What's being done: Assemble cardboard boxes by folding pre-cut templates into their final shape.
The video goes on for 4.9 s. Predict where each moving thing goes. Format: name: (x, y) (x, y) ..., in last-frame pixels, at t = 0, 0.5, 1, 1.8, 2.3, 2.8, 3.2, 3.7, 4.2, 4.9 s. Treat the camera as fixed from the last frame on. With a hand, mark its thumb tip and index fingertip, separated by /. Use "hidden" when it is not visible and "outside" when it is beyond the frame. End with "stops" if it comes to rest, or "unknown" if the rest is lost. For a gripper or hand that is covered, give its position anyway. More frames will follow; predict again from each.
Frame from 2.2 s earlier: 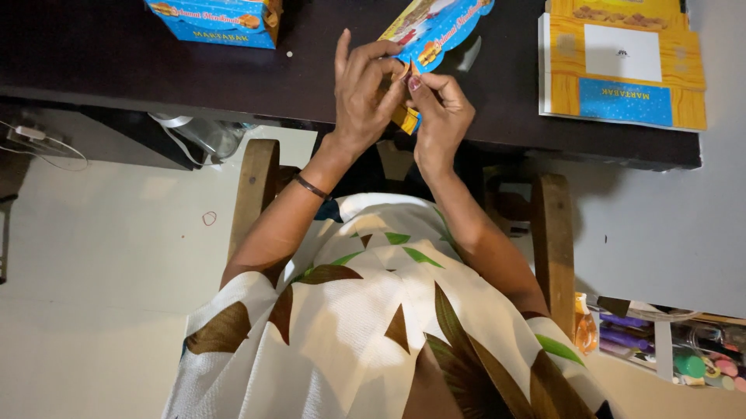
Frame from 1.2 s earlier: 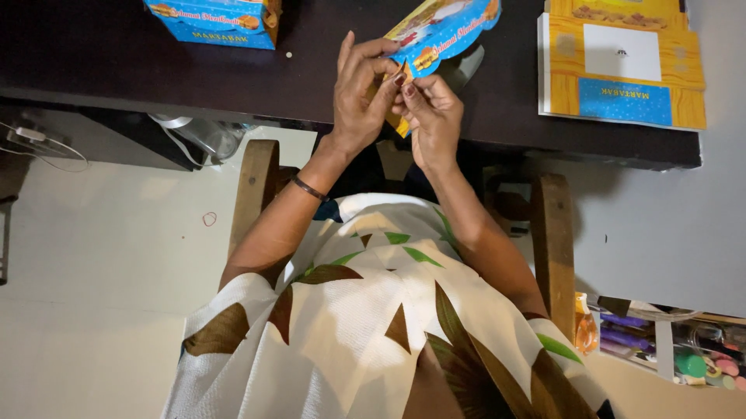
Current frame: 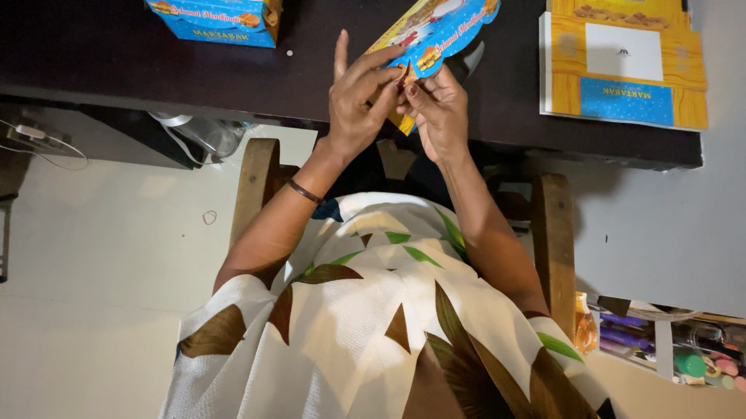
left hand: (397, 79)/(404, 73) (395, 78)/(396, 74) (397, 72)/(398, 72) (398, 68)/(399, 71) (392, 79)/(400, 71) (391, 77)/(398, 75) (392, 79)/(399, 80) (397, 85)/(401, 80) (394, 85)/(402, 80) (406, 82)/(420, 69)
right hand: (407, 86)/(408, 63) (404, 84)/(404, 62) (405, 81)/(408, 54) (405, 81)/(405, 65) (407, 82)/(404, 61) (408, 84)/(400, 75) (403, 86)/(402, 81) (404, 85)/(404, 75) (407, 82)/(408, 79) (409, 80)/(407, 62)

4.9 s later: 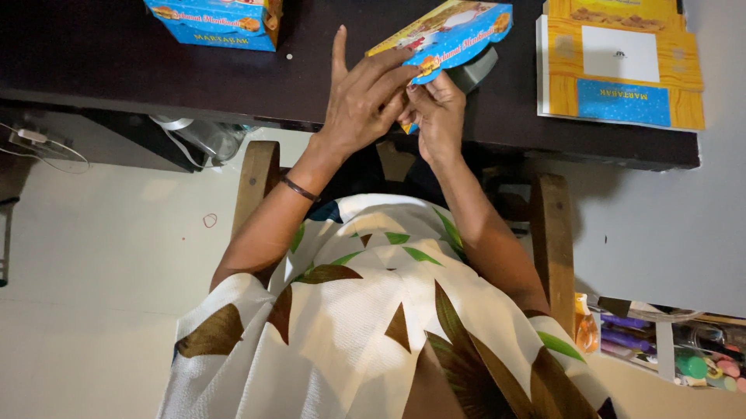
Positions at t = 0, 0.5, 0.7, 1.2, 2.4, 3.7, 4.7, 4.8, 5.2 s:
blue and yellow Martabak cardboard box: (438, 48) (436, 46) (436, 45) (433, 46) (402, 53) (400, 44) stops
left hand: (405, 83)/(419, 70) (403, 79)/(405, 78) (399, 79)/(407, 72) (393, 99)/(413, 86) (375, 100)/(375, 101) (345, 70)/(347, 72) (349, 64)/(351, 66) stops
right hand: (409, 81)/(406, 63) (412, 81)/(408, 80) (411, 89)/(406, 83) (410, 86)/(409, 98) (471, 61)/(488, 44) (436, 80)/(468, 25) (432, 81)/(450, 37) stops

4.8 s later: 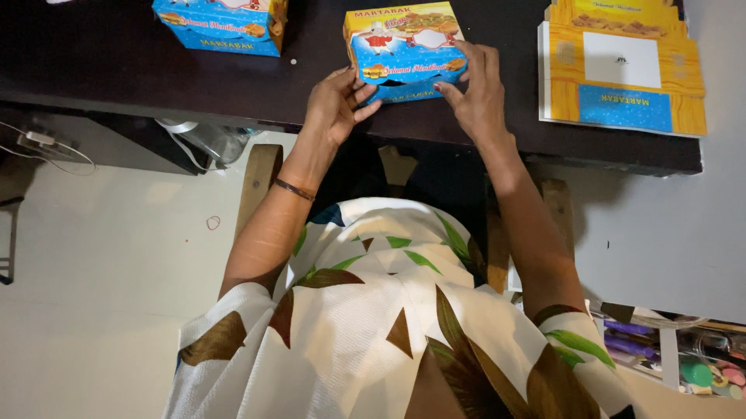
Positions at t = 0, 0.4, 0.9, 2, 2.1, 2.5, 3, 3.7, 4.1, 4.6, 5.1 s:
left hand: (354, 68)/(357, 68) (352, 69)/(356, 69) (351, 65)/(354, 63) (347, 83)/(347, 81) (347, 82)/(347, 80) (346, 81)/(347, 82) (341, 86)/(361, 49) (410, 92)/(430, 46) (429, 79)/(443, 38) (428, 78)/(441, 42) (442, 73)/(449, 41)
right hand: (434, 83)/(455, 44) (435, 83)/(455, 43) (431, 82)/(459, 38) (432, 83)/(456, 45) (433, 79)/(454, 45) (448, 75)/(453, 46) (449, 78)/(452, 47) (448, 76)/(459, 50) (452, 68)/(458, 52) (453, 69)/(457, 70) (459, 67)/(461, 75)

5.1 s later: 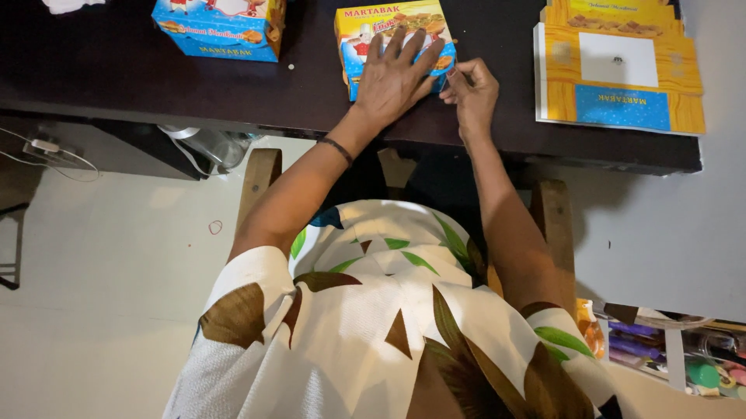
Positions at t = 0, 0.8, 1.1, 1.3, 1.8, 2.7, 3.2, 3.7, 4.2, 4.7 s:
left hand: (435, 74)/(440, 41) (435, 75)/(437, 39) (433, 78)/(437, 45) (431, 79)/(437, 46) (425, 80)/(434, 49) (424, 83)/(431, 50) (424, 73)/(432, 49) (421, 85)/(437, 52) (426, 95)/(430, 56) (422, 92)/(423, 59)
right hand: (451, 67)/(453, 75) (443, 70)/(440, 68) (441, 67)/(447, 74) (440, 70)/(446, 75) (439, 72)/(442, 82) (448, 72)/(452, 64) (440, 73)/(444, 53) (444, 81)/(447, 66) (428, 86)/(440, 74) (425, 90)/(439, 78)

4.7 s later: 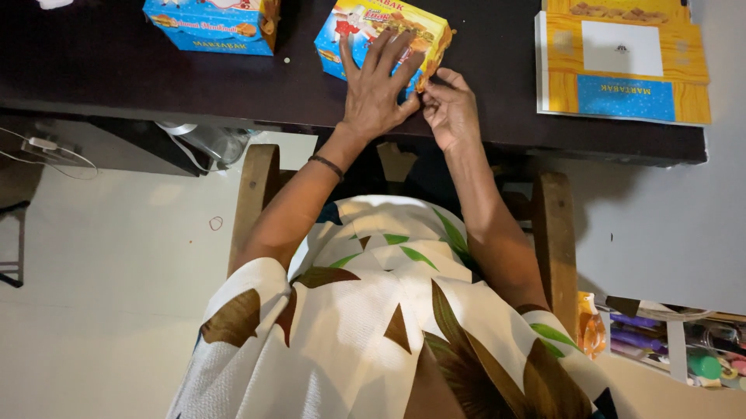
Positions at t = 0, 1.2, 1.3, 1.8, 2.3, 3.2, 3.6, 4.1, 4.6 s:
left hand: (423, 86)/(424, 53) (417, 83)/(417, 51) (418, 82)/(419, 47) (415, 83)/(413, 40) (408, 79)/(406, 55) (404, 83)/(405, 49) (409, 81)/(402, 44) (408, 83)/(402, 50) (372, 70)/(372, 32)
right hand: (426, 84)/(440, 72) (424, 78)/(437, 67) (424, 79)/(437, 66) (428, 76)/(440, 67) (420, 82)/(432, 72) (420, 80)/(431, 71) (421, 76)/(432, 69) (441, 68)/(460, 46) (403, 82)/(409, 46)

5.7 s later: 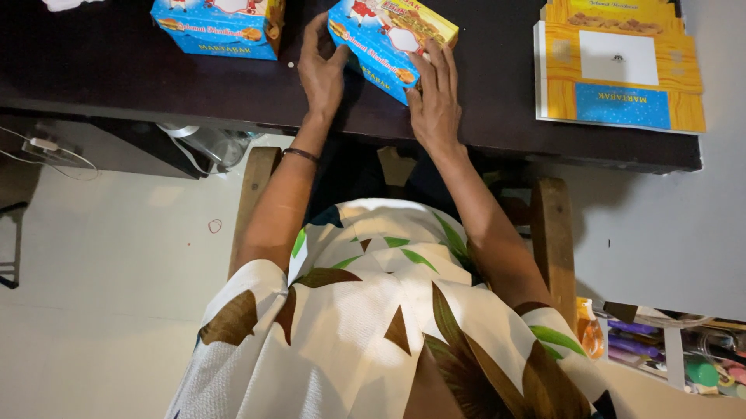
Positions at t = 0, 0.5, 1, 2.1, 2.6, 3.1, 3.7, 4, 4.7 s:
blue and yellow Martabak cardboard box: (393, 44) (409, 45) (409, 44) (422, 40) (441, 35) (451, 30) (451, 28) (449, 26) (446, 21)
left hand: (345, 44)/(328, 15) (355, 56)/(345, 39) (358, 55)/(361, 57) (374, 61)/(362, 25) (396, 66)/(402, 34) (406, 65)/(420, 37) (402, 41)/(425, 12) (401, 57)/(422, 26) (397, 59)/(419, 24)
right hand: (412, 81)/(410, 53) (442, 83)/(438, 52) (435, 78)/(436, 51) (446, 81)/(453, 46) (474, 67)/(486, 36) (427, 88)/(430, 61) (427, 87)/(435, 50) (421, 94)/(438, 53) (439, 88)/(456, 53)

